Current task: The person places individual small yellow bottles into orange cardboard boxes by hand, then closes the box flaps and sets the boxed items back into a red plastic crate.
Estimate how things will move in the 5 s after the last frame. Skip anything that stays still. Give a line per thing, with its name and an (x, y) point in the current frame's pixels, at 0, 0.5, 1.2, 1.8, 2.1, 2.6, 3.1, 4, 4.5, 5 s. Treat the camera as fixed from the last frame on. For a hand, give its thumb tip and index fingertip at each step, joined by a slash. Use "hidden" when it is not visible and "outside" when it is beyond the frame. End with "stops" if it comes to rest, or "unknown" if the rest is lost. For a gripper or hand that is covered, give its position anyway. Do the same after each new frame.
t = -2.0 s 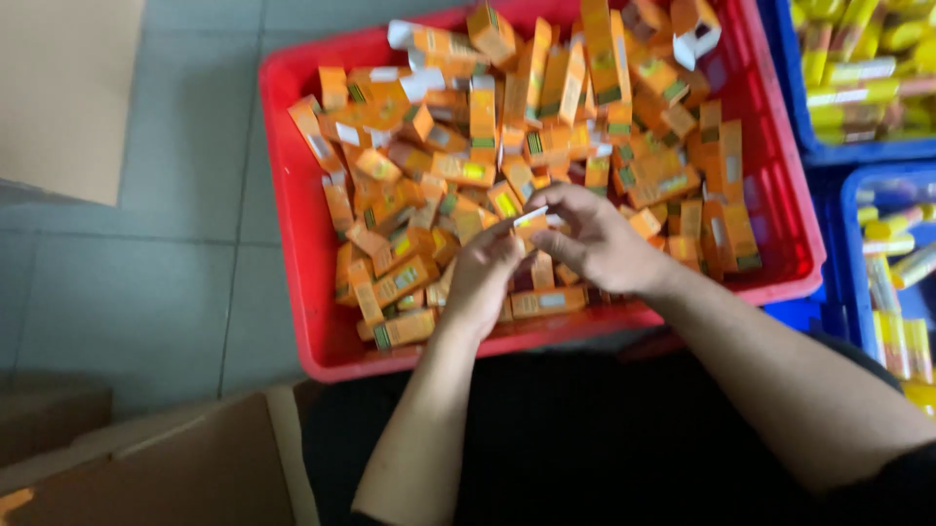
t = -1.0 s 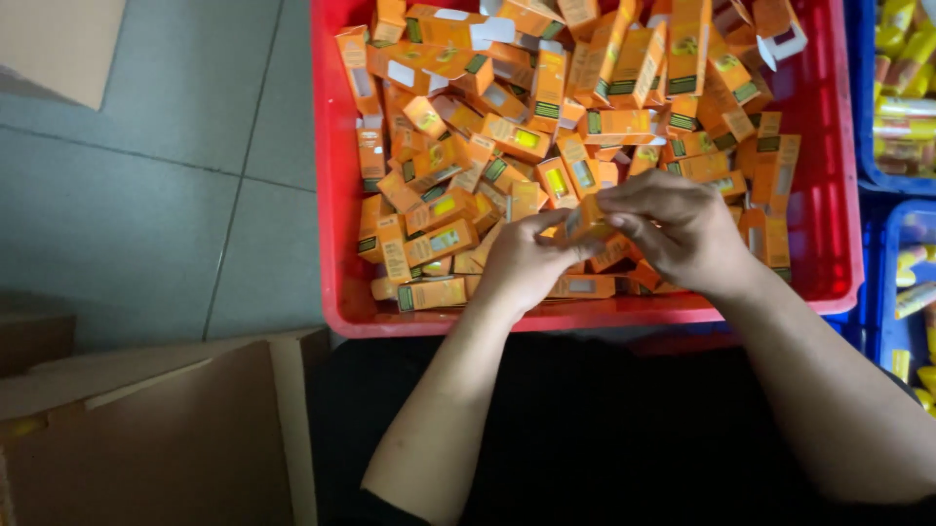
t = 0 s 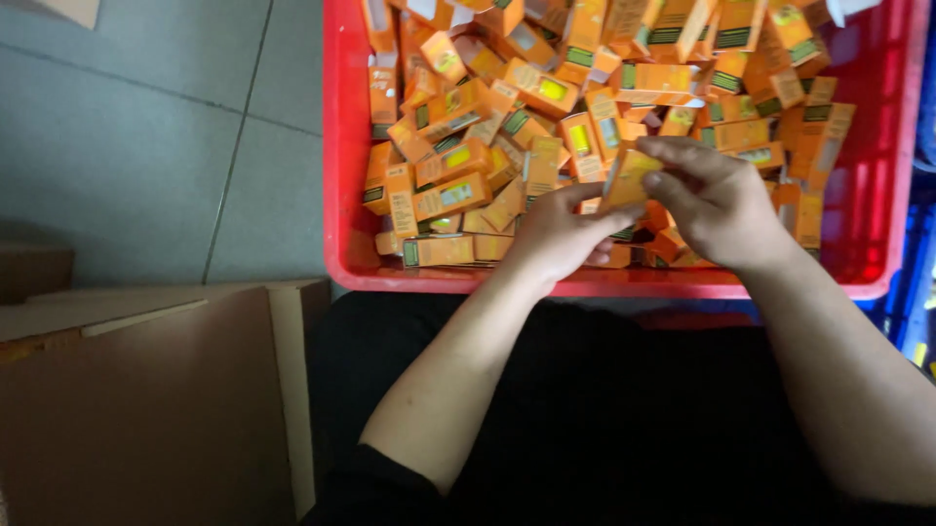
orange cardboard box: (627, 183) (594, 199) hidden hidden hidden hidden hidden hidden hidden hidden
orange cardboard box: hidden hidden hidden (781, 182) (760, 155) (757, 197) (904, 241) (761, 205) (737, 201) (727, 197)
small yellow bottle: hidden hidden hidden hidden hidden hidden hidden outside (880, 176) (830, 191)
small yellow bottle: hidden hidden hidden hidden hidden hidden hidden outside (882, 261) (852, 274)
left hand: (635, 215)/(623, 203) (618, 234)/(585, 206) outside (777, 215)/(790, 158) (765, 157)/(758, 121) (746, 226)/(731, 195) outside/(899, 212) (781, 253)/(767, 181) (758, 242)/(754, 190) (751, 219)/(749, 162)
right hand: (653, 183)/(647, 147) (615, 196)/(621, 181) outside (902, 361)/(888, 339) (896, 360)/(886, 346) (890, 359)/(889, 346) (838, 348)/(836, 345) outside (908, 200)/outside (843, 234)/(895, 179)

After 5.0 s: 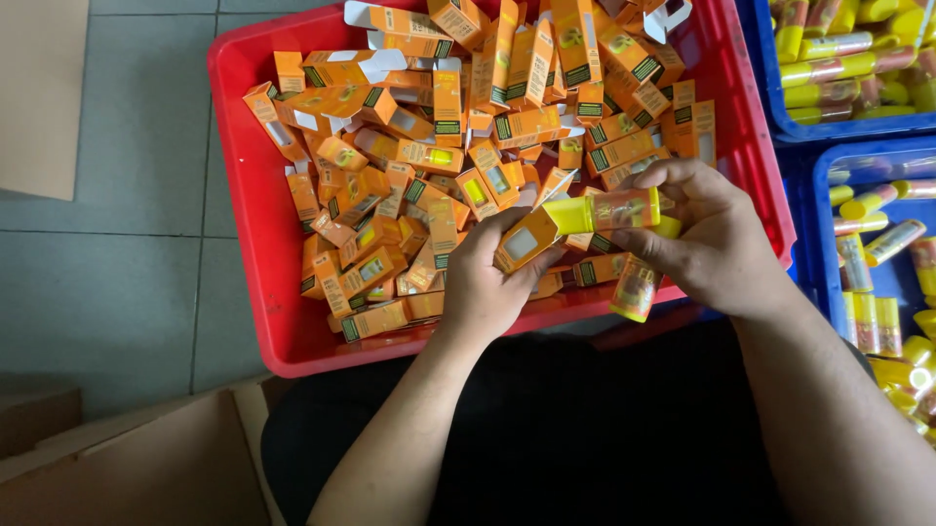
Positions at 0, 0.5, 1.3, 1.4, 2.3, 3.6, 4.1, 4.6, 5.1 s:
orange cardboard box: (526, 238) (522, 243) (511, 233) (502, 233) (544, 255) (527, 237) (535, 251) (533, 258) (532, 269)
small yellow bottle: (601, 212) (563, 210) (590, 218) (602, 210) (573, 239) hidden hidden hidden (549, 296)
small yellow bottle: (642, 275) (597, 283) (656, 234) (673, 220) (649, 243) (584, 252) (587, 266) (583, 280) (602, 285)
left hand: (554, 250)/(530, 207) (543, 267)/(547, 263) (535, 255)/(523, 235) (525, 252)/(508, 218) (558, 280)/(545, 231) (546, 270)/(488, 192) (532, 297)/(496, 200) (538, 300)/(499, 211) (541, 292)/(532, 237)
right hand: (625, 244)/(640, 191) (574, 259)/(591, 233) (623, 210)/(614, 179) (640, 239)/(637, 183) (608, 265)/(603, 255) (545, 252)/(549, 226) (553, 285)/(542, 213) (544, 296)/(545, 208) (561, 279)/(532, 229)

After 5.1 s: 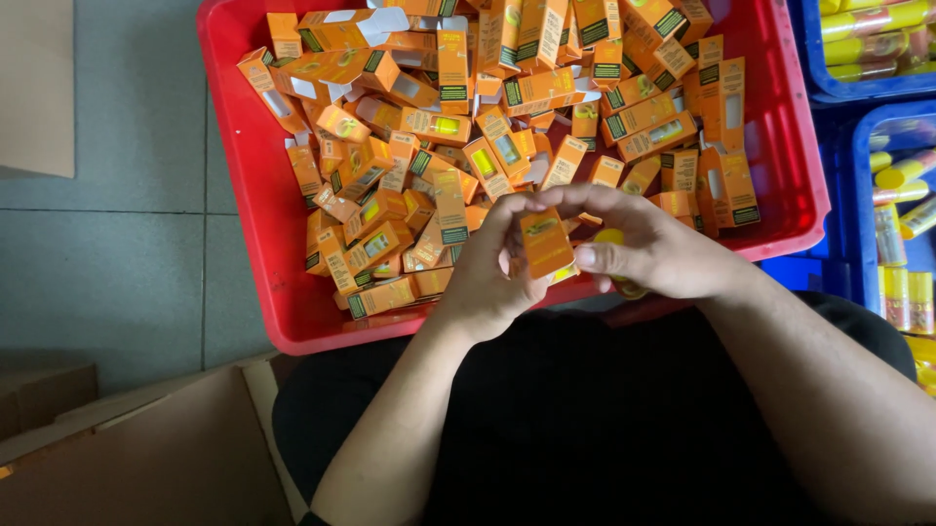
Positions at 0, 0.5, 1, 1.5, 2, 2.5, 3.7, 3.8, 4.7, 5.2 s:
orange cardboard box: (546, 243) (556, 239) (554, 243) (543, 223) (540, 222) (529, 218) (399, 188) stops
small yellow bottle: (617, 260) (608, 261) (597, 247) (603, 245) (595, 247) (587, 249) hidden hidden (650, 136) (629, 160)
orange cardboard box: hidden hidden hidden hidden hidden hidden (448, 199) (450, 200) (510, 209) (529, 214)
left hand: (553, 268)/(543, 210) (555, 251)/(553, 210) (583, 287)/(550, 210) (553, 246)/(525, 205) (560, 250)/(526, 217) (544, 246)/(526, 222) (465, 191)/(450, 175) (465, 192)/(455, 175) (509, 214)/(510, 178) (539, 232)/(534, 192)
right hand: (575, 254)/(543, 202) (573, 276)/(550, 219) (560, 276)/(550, 215) (551, 257)/(535, 223) (570, 219)/(557, 216) (546, 253)/(515, 218) (541, 266)/(547, 251) (544, 267)/(546, 258) (681, 126)/(685, 67) (648, 122)/(663, 112)

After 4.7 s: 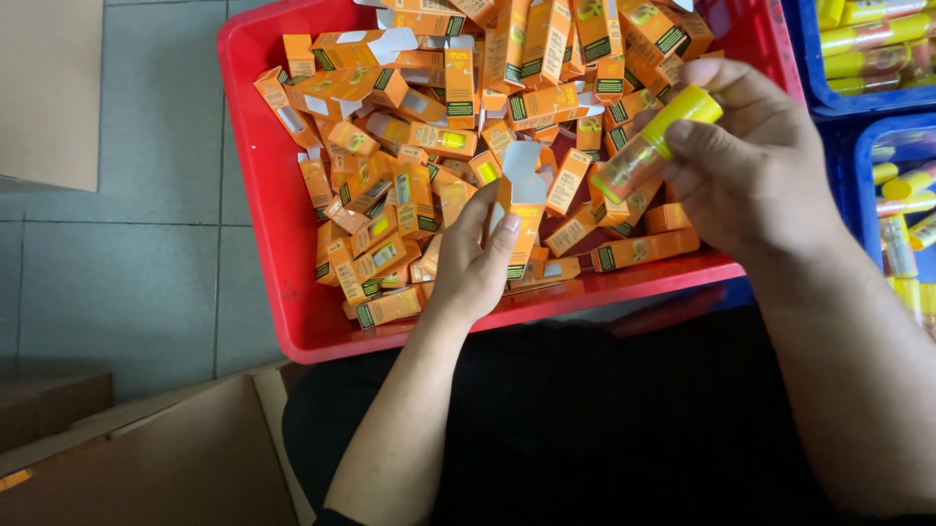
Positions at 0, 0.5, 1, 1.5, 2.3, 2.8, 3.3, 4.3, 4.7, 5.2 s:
small yellow bottle: (655, 145) (635, 168) (617, 173) (587, 182) (542, 225) (540, 231) hidden hidden hidden hidden
orange cardboard box: (518, 216) (537, 222) (535, 220) (534, 228) (530, 228) (533, 209) (533, 222) (515, 224) stops
left hand: (517, 221)/(518, 186) (546, 239)/(541, 200) (545, 238)/(540, 196) (552, 244)/(546, 201) (549, 249)/(545, 188) (532, 233)/(512, 173) (542, 250)/(516, 184) (485, 211)/(503, 199) (533, 245)/(505, 214) (539, 237)/(499, 212)
right hand: (685, 135)/(689, 78) (653, 132)/(667, 122) (635, 171)/(628, 146) (593, 209)/(599, 150) (541, 216)/(510, 189) (546, 221)/(527, 184) (538, 240)/(524, 209) (519, 238)/(500, 200) (515, 230)/(515, 204) (541, 215)/(527, 201)

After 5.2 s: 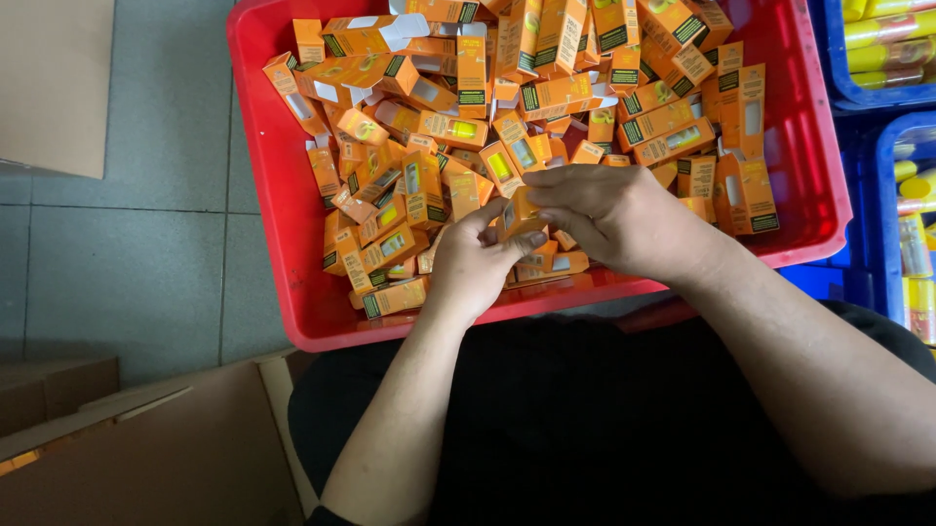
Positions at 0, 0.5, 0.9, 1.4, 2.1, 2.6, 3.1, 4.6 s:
orange cardboard box: (521, 215) (512, 212) (571, 176) hidden hidden hidden hidden hidden
orange cardboard box: hidden hidden hidden hidden (529, 73) (505, 172) (541, 187) (547, 206)
left hand: (545, 232)/(505, 206) (533, 226)/(511, 213) (526, 217)/(500, 187) (501, 216)/(484, 192) (503, 199)/(485, 176) (528, 201)/(501, 174) (562, 224)/(531, 188) (560, 236)/(543, 192)
right hand: (547, 210)/(532, 195) (532, 217)/(505, 196) (591, 168)/(580, 121) (619, 129)/(641, 90) (548, 122)/(567, 93) (782, 174)/(784, 122) (839, 247)/(857, 213) (643, 157)/(656, 111)

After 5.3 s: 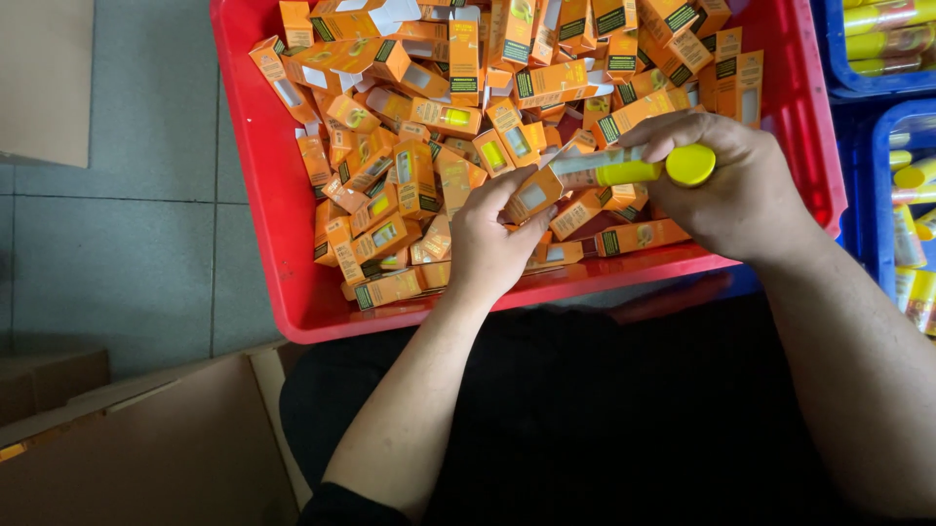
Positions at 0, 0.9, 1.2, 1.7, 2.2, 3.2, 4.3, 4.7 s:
orange cardboard box: (534, 194) (534, 193) (537, 197) (538, 191) (553, 205) (553, 220) (546, 210) (546, 213)
small yellow bottle: (604, 168) (578, 176) (579, 183) (557, 186) (544, 217) hidden hidden hidden
small yellow bottle: (683, 167) (659, 185) (625, 190) (638, 196) (603, 246) (597, 232) (604, 222) (597, 206)
left hand: (548, 211)/(537, 172) (540, 220)/(538, 172) (549, 221)/(539, 177) (538, 217)/(530, 170) (557, 226)/(550, 179) (556, 252)/(523, 159) (554, 229)/(538, 186) (551, 220)/(541, 185)
right hand: (641, 182)/(656, 163) (615, 195)/(633, 178) (582, 208)/(603, 170) (640, 146)/(624, 136) (561, 209)/(548, 175) (569, 256)/(540, 180) (563, 231)/(547, 187) (553, 220)/(540, 202)

